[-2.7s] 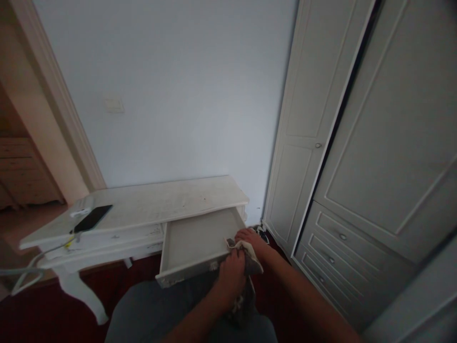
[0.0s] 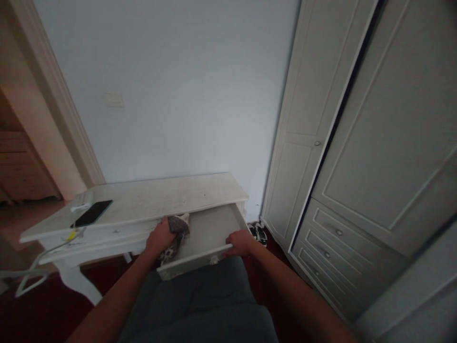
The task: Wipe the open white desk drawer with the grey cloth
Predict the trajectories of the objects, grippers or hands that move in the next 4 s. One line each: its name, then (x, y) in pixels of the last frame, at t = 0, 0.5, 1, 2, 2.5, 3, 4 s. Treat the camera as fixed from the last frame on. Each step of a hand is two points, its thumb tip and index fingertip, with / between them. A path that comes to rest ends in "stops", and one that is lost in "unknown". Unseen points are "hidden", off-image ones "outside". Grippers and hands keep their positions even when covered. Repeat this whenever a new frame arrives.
grey patterned cloth: (176, 234) (167, 243) (157, 245) (131, 249) (149, 249) (165, 249) (186, 245)
left hand: (175, 231)/(171, 221) (164, 241)/(165, 231) unknown

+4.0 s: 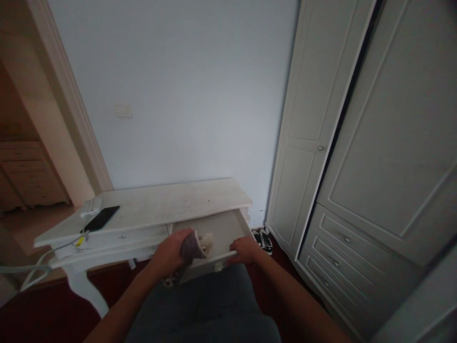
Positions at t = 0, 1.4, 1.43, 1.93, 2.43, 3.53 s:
grey patterned cloth: (191, 251) (201, 284) (200, 286) (207, 287) (189, 294) (189, 265)
left hand: (190, 255)/(195, 239) (180, 293)/(198, 269) (178, 295)/(195, 270) (190, 291)/(208, 272) (166, 299)/(188, 280) (181, 268)/(189, 251)

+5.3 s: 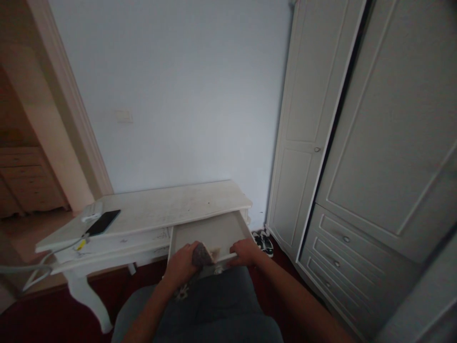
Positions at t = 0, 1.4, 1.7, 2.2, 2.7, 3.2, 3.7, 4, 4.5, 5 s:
grey patterned cloth: (199, 259) (195, 267) (240, 250) (200, 264) (213, 259) (229, 252) (193, 263) (218, 257) (198, 262) (234, 252)
left hand: (199, 263)/(201, 248) (179, 247)/(186, 247) (182, 252)/(188, 253) (182, 254)/(186, 255) (183, 254)/(188, 251) (183, 253)/(187, 254) (186, 254)/(187, 255) stops
right hand: (228, 267)/(233, 256) (196, 290)/(191, 257) (242, 267)/(236, 243) (201, 282)/(194, 255) (211, 276)/(210, 250) (232, 267)/(225, 246) (196, 281)/(191, 255) (226, 275)/(215, 250) (200, 285)/(196, 255) (236, 269)/(231, 246)

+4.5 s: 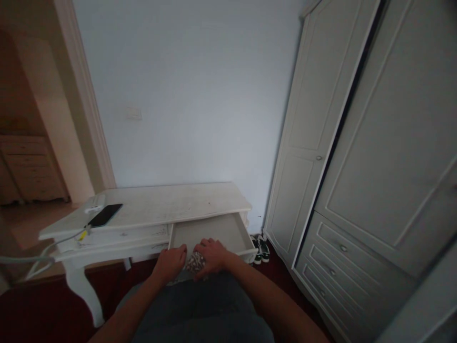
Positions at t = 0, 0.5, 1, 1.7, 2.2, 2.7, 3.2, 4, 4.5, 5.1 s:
grey patterned cloth: (196, 261) (232, 254) (187, 263) (189, 260) stops
right hand: (196, 284)/(194, 253) (233, 271)/(229, 247) (182, 283)/(185, 254) (183, 279)/(187, 255) stops

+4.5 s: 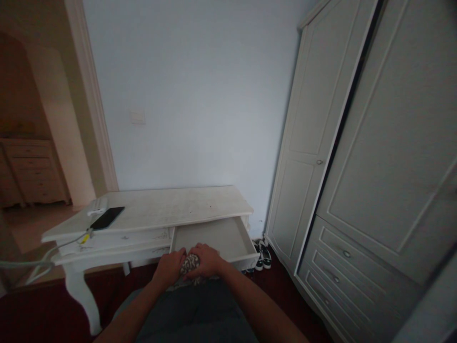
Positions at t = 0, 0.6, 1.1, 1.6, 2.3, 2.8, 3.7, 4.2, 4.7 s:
grey patterned cloth: (190, 263) (190, 263) (190, 264) (190, 264) (191, 264) (193, 266) (193, 266) (217, 262) (224, 257)
right hand: (184, 283)/(188, 259) (184, 283)/(188, 259) (184, 283)/(188, 259) (184, 283)/(188, 258) (185, 284)/(189, 258) (189, 285)/(190, 259) (188, 288)/(189, 259) (212, 282)/(215, 255) (222, 278)/(221, 256)

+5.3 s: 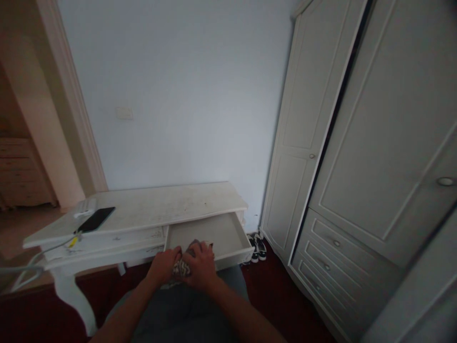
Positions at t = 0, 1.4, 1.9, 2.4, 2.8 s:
grey patterned cloth: (183, 268) (245, 235) (238, 224) (245, 239) (214, 226)
left hand: (180, 254)/(180, 257) (181, 253)/(180, 258) (180, 253)/(180, 258) (180, 253)/(181, 258) (190, 252)/(191, 242)
right hand: (175, 280)/(182, 257) (246, 224)/(246, 227) (237, 211)/(242, 211) (244, 229)/(248, 231) (215, 217)/(219, 215)

